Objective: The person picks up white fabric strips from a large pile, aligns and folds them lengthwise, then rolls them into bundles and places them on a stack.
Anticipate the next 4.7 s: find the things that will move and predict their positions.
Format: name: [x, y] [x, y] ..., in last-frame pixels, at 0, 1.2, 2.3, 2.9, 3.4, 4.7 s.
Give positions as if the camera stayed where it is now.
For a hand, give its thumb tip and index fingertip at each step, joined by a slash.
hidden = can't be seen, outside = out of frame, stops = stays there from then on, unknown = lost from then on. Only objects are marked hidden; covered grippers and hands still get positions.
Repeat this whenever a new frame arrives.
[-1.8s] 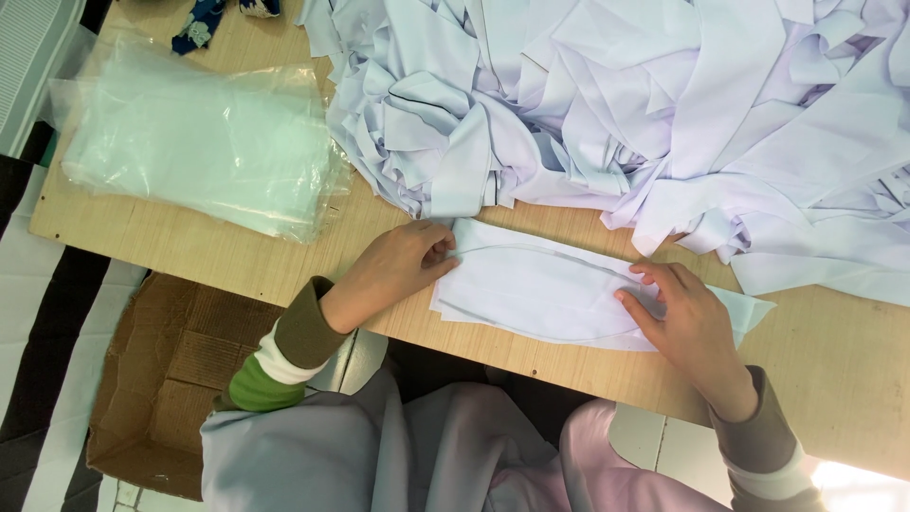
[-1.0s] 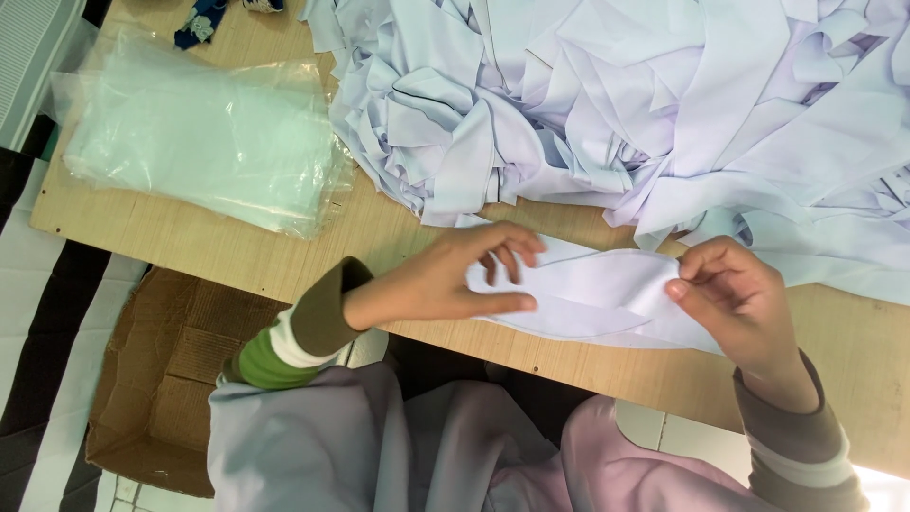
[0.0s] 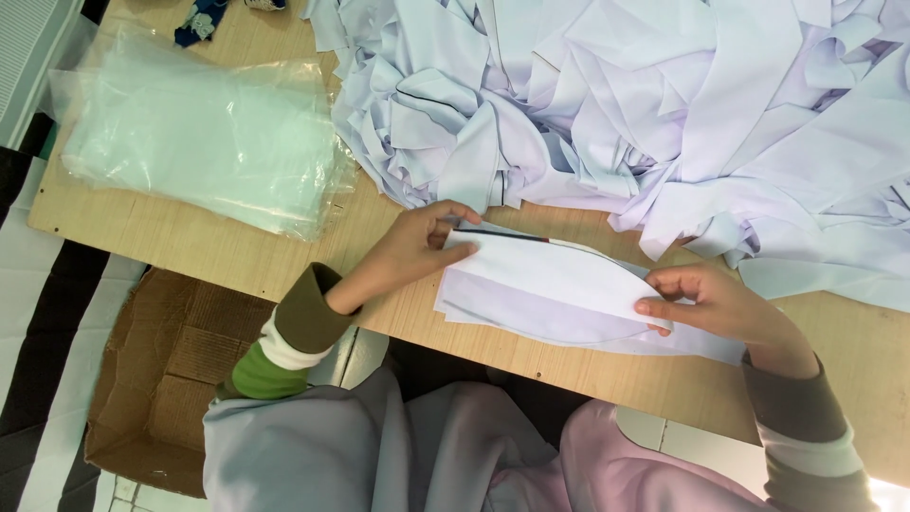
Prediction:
stack of white fabric strips: [590, 316] [590, 316] [569, 287] [535, 268] [518, 269] [544, 277]
left hand: [473, 247]/[479, 226] [487, 280]/[465, 230] [484, 266]/[474, 225] [493, 250]/[485, 196] [498, 254]/[488, 237] [503, 237]/[508, 217]
right hand: [636, 306]/[653, 323] [569, 334]/[572, 277] [567, 333]/[570, 274] [503, 232]/[487, 204] [530, 246]/[520, 242] [536, 262]/[531, 230]

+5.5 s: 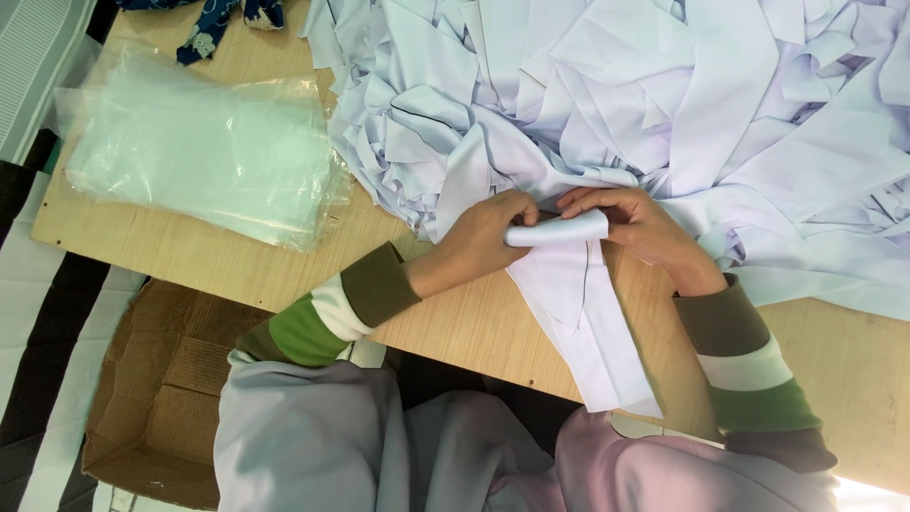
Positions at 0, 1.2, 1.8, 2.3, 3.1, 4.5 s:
stack of white fabric strips: [569, 277] [568, 260] [568, 256] [569, 256] [568, 252] [570, 243]
left hand: [530, 245]/[530, 226] [569, 253]/[568, 210] [557, 259]/[556, 213] [554, 251]/[557, 214] [569, 266]/[574, 211] [531, 210]/[570, 233]
right hand: [581, 235]/[563, 217] [638, 237]/[607, 193] [583, 260]/[587, 224] [584, 257]/[597, 217] [632, 231]/[606, 204] [612, 255]/[584, 257]

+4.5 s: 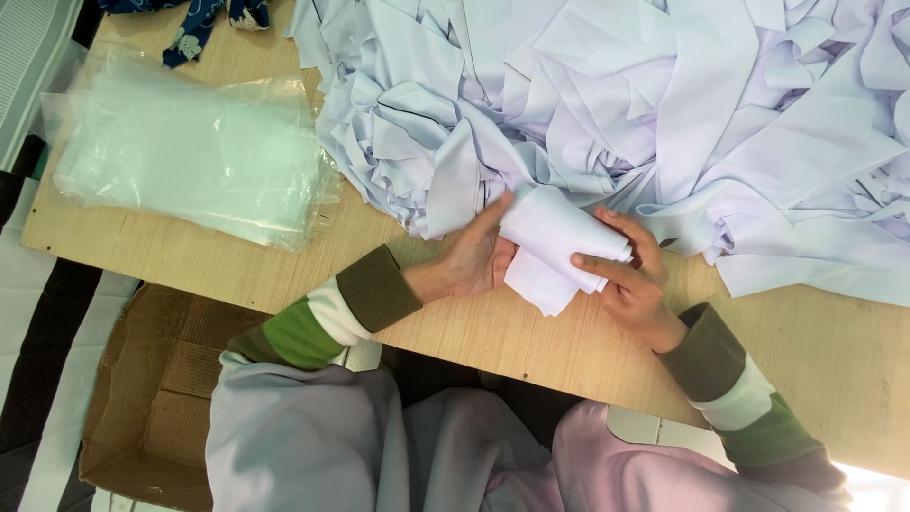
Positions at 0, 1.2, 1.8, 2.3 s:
stack of white fabric strips: [560, 242] [547, 237] [553, 261] [555, 272]
left hand: [521, 209]/[561, 232] [558, 280]/[563, 219] [551, 278]/[545, 221] [543, 269]/[545, 236]
right hand: [603, 253]/[575, 255] [572, 261]/[555, 242] [574, 280]/[575, 232] [559, 275]/[563, 234]

